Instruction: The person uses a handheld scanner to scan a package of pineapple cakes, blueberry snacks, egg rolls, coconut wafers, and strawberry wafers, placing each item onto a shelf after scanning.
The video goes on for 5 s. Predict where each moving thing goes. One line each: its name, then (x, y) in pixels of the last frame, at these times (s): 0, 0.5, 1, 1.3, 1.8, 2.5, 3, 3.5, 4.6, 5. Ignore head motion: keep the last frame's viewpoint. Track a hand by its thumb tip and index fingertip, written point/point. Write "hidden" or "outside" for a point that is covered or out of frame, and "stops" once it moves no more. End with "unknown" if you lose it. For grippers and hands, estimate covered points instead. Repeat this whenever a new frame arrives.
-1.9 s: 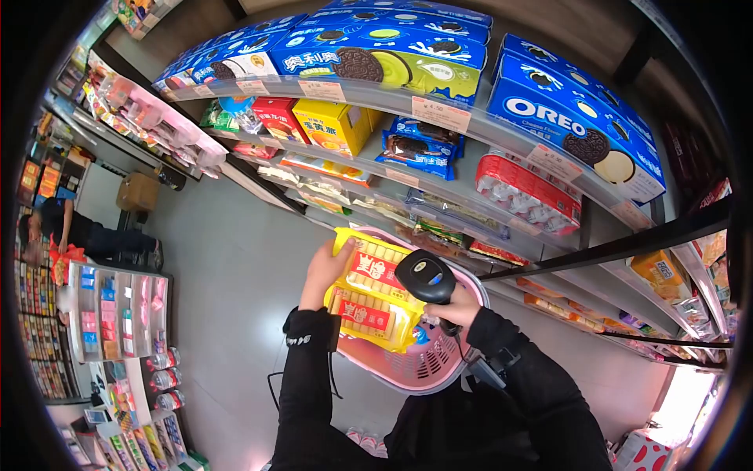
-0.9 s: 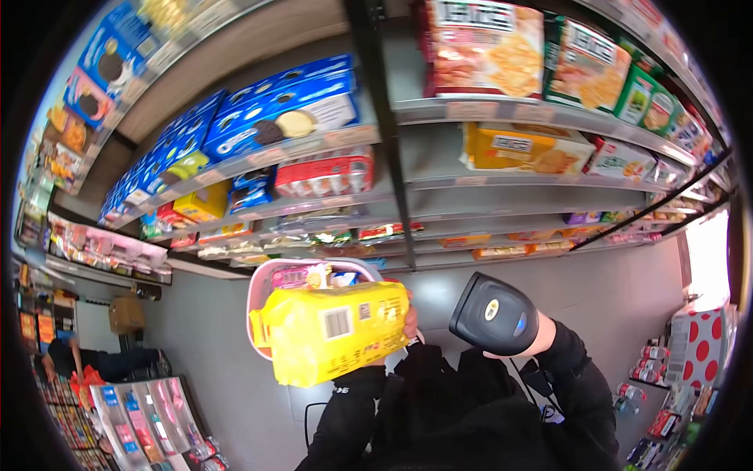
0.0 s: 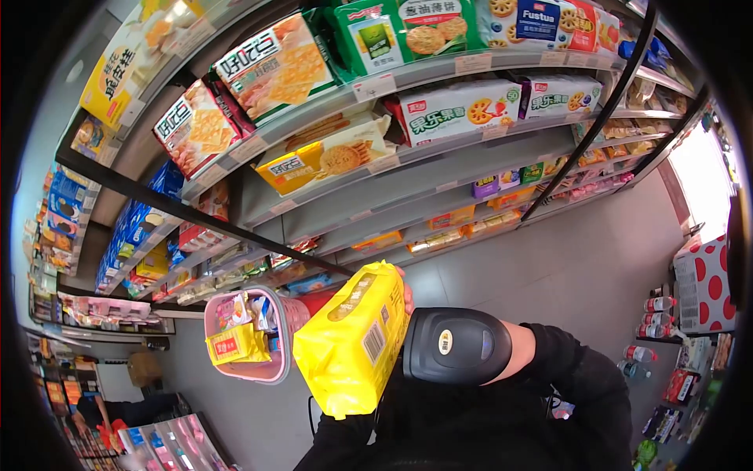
black handheld barcode scanner: (456, 345) (511, 293) (483, 268) (478, 273) (479, 262) (478, 234) (462, 199) (458, 191) (506, 252) (416, 232)
yellow egg roll pack: (352, 338) (390, 325) (398, 292) (400, 292) (415, 278) (427, 238) (421, 204) hidden hidden hidden
left hand: (357, 289)/(397, 278) (376, 282)/(395, 281) (342, 294)/(359, 288) (349, 299)/(361, 293) (373, 282)/(381, 279) (389, 239)/(393, 240) (382, 205)/(381, 202) (369, 203)/(368, 195) (342, 305)/(331, 288) (297, 348)/(285, 339)
right hand: (471, 387)/(448, 345) (497, 339)/(483, 309) (467, 303)/(461, 276) (464, 300)/(461, 280) (466, 282)/(465, 272) (469, 253)/(470, 239) (454, 210)/(453, 205) (447, 195)/(446, 192) (500, 281)/(503, 263) (422, 262)/(415, 244)

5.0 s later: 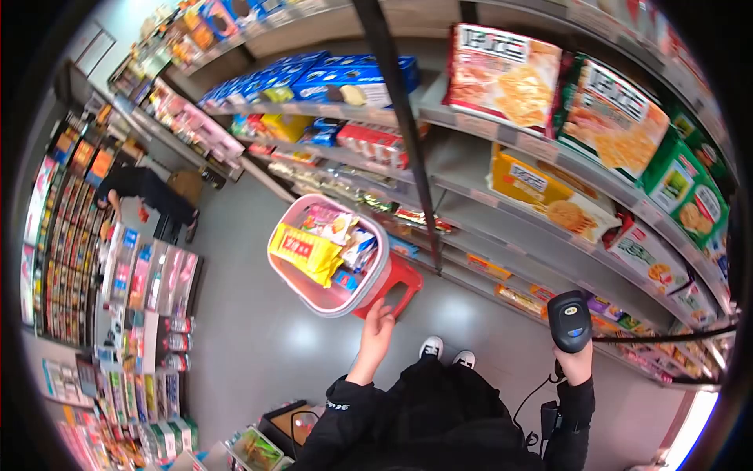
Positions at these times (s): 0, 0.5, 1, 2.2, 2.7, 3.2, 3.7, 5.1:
black handheld barcode scanner: (569, 321) (412, 259) (340, 232) (308, 246) (481, 335) (536, 400) (545, 374) (570, 320)
yellow egg roll pack: (305, 251) (305, 251) (302, 250) (298, 237) (386, 292) (489, 336) (484, 316) (554, 281)
left hand: (389, 318)/(381, 300) (300, 280)/(303, 277) (295, 250)/(301, 253) (289, 240)/(310, 237) (388, 278)/(431, 276) (491, 334)/(532, 333) (498, 311)/(517, 312) (542, 272)/(543, 274)
right hand: (554, 345)/(561, 328) (407, 283)/(414, 268) (336, 247)/(345, 239) (307, 268)/(307, 239) (478, 364)/(478, 328) (541, 421)/(537, 393) (537, 400)/(541, 371) (557, 327)/(565, 318)

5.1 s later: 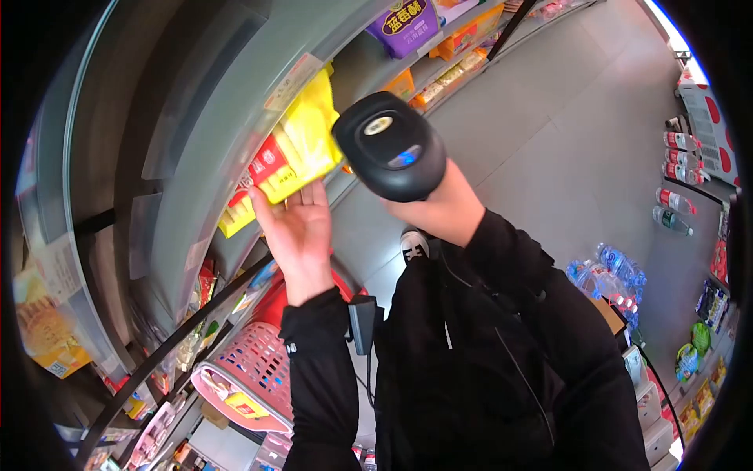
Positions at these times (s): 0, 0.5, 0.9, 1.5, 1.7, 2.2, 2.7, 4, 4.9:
black handheld barcode scanner: (389, 146) (333, 94) (330, 83) (411, 170) (434, 276) (240, 451) (230, 422) outside outside
yellow egg roll pack: (245, 405) (245, 405) (245, 405) (245, 405) (245, 405) (245, 405) (245, 406) outside outside
left hand: (251, 189)/(275, 167) (257, 145)/(274, 137) (241, 182)/(226, 171) (321, 266)/(310, 243) (340, 361)/(334, 333) (253, 431)/(249, 421) (253, 411)/(253, 406) outside outside
right hand: (387, 201)/(380, 158) (344, 123)/(340, 99) (328, 102)/(322, 79) (433, 208)/(420, 160) (460, 316)/(432, 264) (264, 470)/(238, 447) (239, 431)/(229, 417) outside outside

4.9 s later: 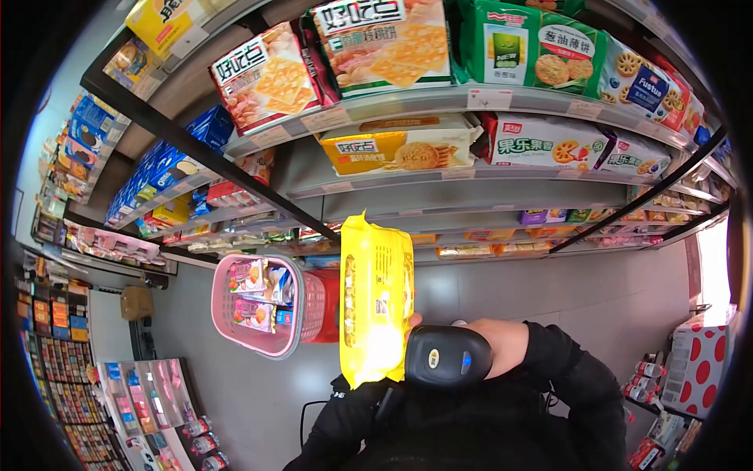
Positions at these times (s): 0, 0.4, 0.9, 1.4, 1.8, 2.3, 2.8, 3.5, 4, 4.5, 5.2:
black handheld barcode scanner: (448, 357) (483, 360) (504, 294) (502, 287) (512, 278) (533, 299) (551, 277) (509, 237) (502, 227) (498, 224) (505, 231)
yellow egg roll pack: (375, 301) (402, 297) (436, 287) (438, 290) (394, 273) (451, 270) (483, 252) (479, 225) (471, 219) (468, 222) (474, 219)
left hand: (368, 320)/(393, 297) (402, 306)/(437, 292) (412, 301)/(423, 289) (419, 316)/(421, 292) (391, 298)/(398, 276) (450, 298)/(454, 276) (484, 278)/(482, 260) (474, 239)/(471, 231) (467, 217)/(468, 215) (446, 223)/(442, 217) (447, 235)/(434, 218)
right hand: (465, 380)/(444, 349) (500, 384)/(479, 353) (493, 339)/(493, 301) (487, 327)/(487, 292) (483, 310)/(489, 281) (497, 311)/(512, 292) (526, 285)/(536, 272) (504, 250)/(514, 233) (501, 236)/(504, 221) (498, 235)/(499, 219) (503, 247)/(507, 228)

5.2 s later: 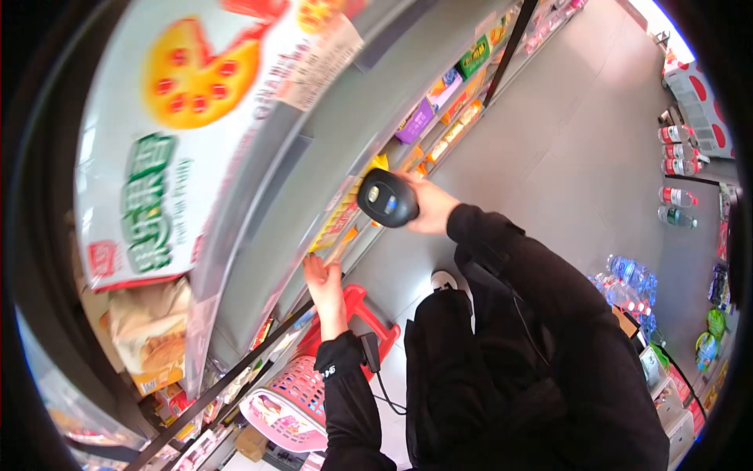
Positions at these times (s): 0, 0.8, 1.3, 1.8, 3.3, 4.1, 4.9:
black handheld barcode scanner: (387, 198) (418, 421) (340, 466) outside (250, 413) (254, 452) outside
pink strawberry snack pack: (264, 409) (264, 409) (264, 409) (264, 409) (263, 409) (272, 434) hidden
left hand: (334, 263)/(307, 253) (332, 395)/(323, 375) (340, 435)/(335, 419) (362, 446)/(354, 433) (269, 431)/(266, 427) (259, 441)/(262, 437) unknown
right hand: (403, 222)/(385, 189) (420, 438)/(409, 414) outside/(340, 461) outside (267, 426)/(265, 419) (264, 464)/(255, 452) outside

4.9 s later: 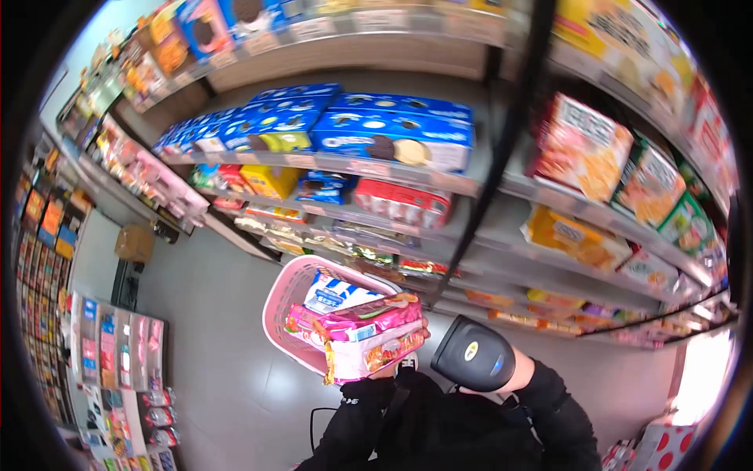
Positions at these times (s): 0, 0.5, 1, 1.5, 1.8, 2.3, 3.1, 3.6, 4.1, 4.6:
black handheld barcode scanner: (473, 354) (542, 409) (554, 423) (548, 428) (544, 432) (546, 419) (585, 365) (574, 357) (534, 338) (510, 309)
pink strawberry snack pack: hidden hidden hidden hidden hidden hidden (536, 376) (516, 341) (512, 316) (493, 286)
right hand: (463, 395)/(452, 352) (537, 441)/(533, 411) (547, 452)/(542, 425) (543, 460)/(536, 438) (539, 460)/(534, 435) (542, 450)/(535, 427) (570, 384)/(571, 369) (564, 372)/(566, 359) (530, 354)/(533, 337) (505, 322)/(511, 309)

